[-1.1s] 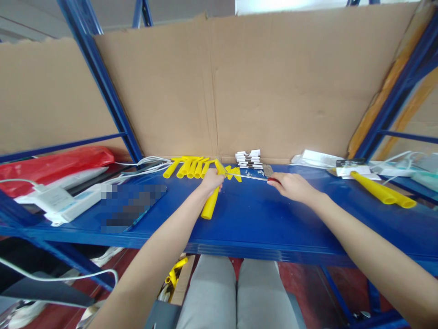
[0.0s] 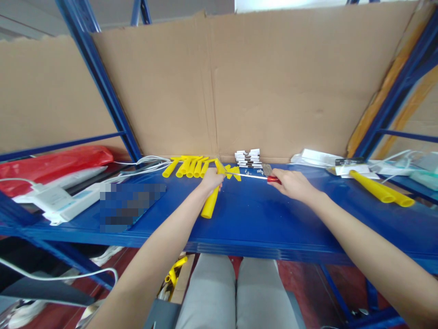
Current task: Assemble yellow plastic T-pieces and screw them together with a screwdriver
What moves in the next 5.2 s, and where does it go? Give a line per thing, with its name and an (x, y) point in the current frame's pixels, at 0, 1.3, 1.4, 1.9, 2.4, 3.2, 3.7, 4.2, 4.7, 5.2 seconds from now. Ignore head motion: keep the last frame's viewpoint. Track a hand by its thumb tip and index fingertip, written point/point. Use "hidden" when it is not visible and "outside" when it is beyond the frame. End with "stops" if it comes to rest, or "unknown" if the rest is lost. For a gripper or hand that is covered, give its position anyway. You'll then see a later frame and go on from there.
yellow plastic T-piece: (213, 196) (213, 196) (213, 196) (212, 197) (215, 194) (222, 195) (223, 196) stops
left hand: (222, 176)/(225, 176) (223, 177)/(226, 177) (224, 177)/(226, 177) (224, 179)/(227, 179) (228, 179)/(229, 176) (232, 183)/(230, 171) (232, 184)/(232, 173) (232, 185)/(234, 175) (236, 186)/(240, 175) (238, 187)/(244, 176)
right hand: (271, 181)/(271, 180) (269, 183)/(270, 181) (272, 182)/(272, 179) (272, 182)/(274, 181) (276, 185)/(278, 189) (265, 181)/(263, 179) (249, 176)/(247, 176) (250, 174)/(247, 176) (250, 178)/(247, 181) (255, 177)/(244, 181)

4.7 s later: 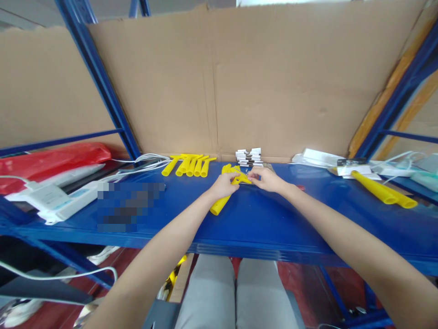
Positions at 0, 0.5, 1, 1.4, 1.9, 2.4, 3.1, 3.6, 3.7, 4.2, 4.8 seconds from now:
yellow plastic T-piece: (222, 198) (222, 198) (221, 197) (221, 200) (232, 187) (231, 184) (231, 193) (232, 194) stops
left hand: (236, 185)/(241, 175) (239, 186)/(244, 176) (236, 180)/(246, 172) (235, 183)/(244, 175) (235, 189)/(245, 182) (234, 183)/(244, 176) (239, 178)/(239, 169) (243, 176)/(242, 171) (243, 178)/(242, 171) stops
right hand: (250, 177)/(247, 180) (256, 176)/(245, 180) (261, 168)/(250, 166) (270, 174)/(263, 174) (262, 171)/(263, 173) (261, 173)/(259, 173) (247, 162)/(249, 165) (240, 169)/(241, 171) stops

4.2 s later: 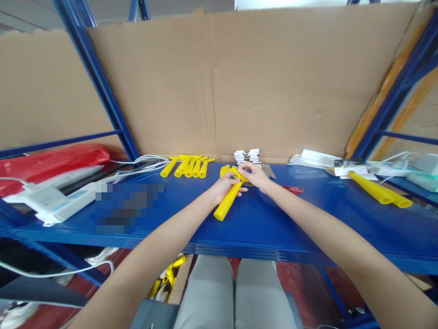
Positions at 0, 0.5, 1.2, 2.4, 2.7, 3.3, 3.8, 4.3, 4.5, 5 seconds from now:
red-handled screwdriver: (282, 189) (282, 189) (282, 189) (290, 166) (285, 165) stops
right hand: (238, 170)/(239, 171) (238, 172)/(241, 171) (268, 171)/(272, 172) (288, 168)/(290, 167) (283, 167)/(285, 166) stops

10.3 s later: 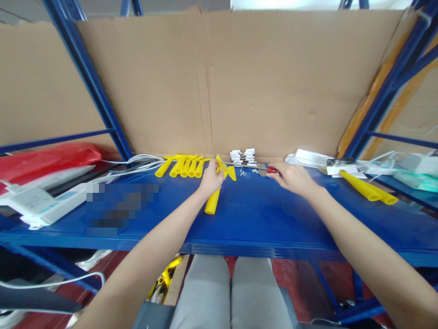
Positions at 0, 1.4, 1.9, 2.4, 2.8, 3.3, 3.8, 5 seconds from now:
yellow plastic T-piece: (215, 193) (215, 193) (215, 194) (217, 194) (219, 194) (222, 191) stops
red-handled screwdriver: (269, 169) (269, 172) (269, 176) (276, 180) (283, 185) (283, 188) (276, 184) (281, 184)
left hand: (223, 171)/(222, 163) (222, 173)/(222, 165) (222, 174)/(222, 165) (224, 174)/(225, 166) (225, 180)/(224, 168) (227, 181)/(225, 170) (219, 173)/(223, 171) (219, 176)/(223, 176)
right hand: (269, 172)/(268, 169) (268, 174)/(269, 175) (265, 175)/(271, 183) (271, 177)/(280, 184) (279, 187)/(286, 190) (280, 193)/(283, 190) (272, 184)/(273, 184) (247, 152)/(249, 151)

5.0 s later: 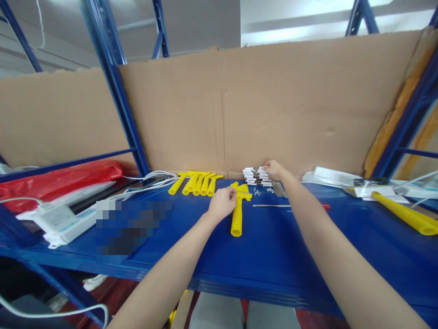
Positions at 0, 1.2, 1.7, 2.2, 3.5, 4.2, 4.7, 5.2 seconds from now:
yellow plastic T-piece: (237, 213) (238, 212) (238, 212) (238, 212) hidden (251, 190) (256, 199) (261, 204)
black and white packaging card: (261, 170) (252, 180) (257, 178) (255, 178) (260, 176) (252, 185) (250, 185) (253, 189)
left hand: (233, 195)/(237, 195) (238, 176)/(240, 183) (244, 182)/(238, 181) (247, 183)/(246, 185) unknown
right hand: (261, 169)/(263, 167) (266, 179)/(263, 178) (266, 179)/(267, 169) (263, 179)/(261, 172) (277, 174)/(275, 177) (263, 178)/(270, 184) (263, 182)/(268, 188) (251, 189)/(261, 186)

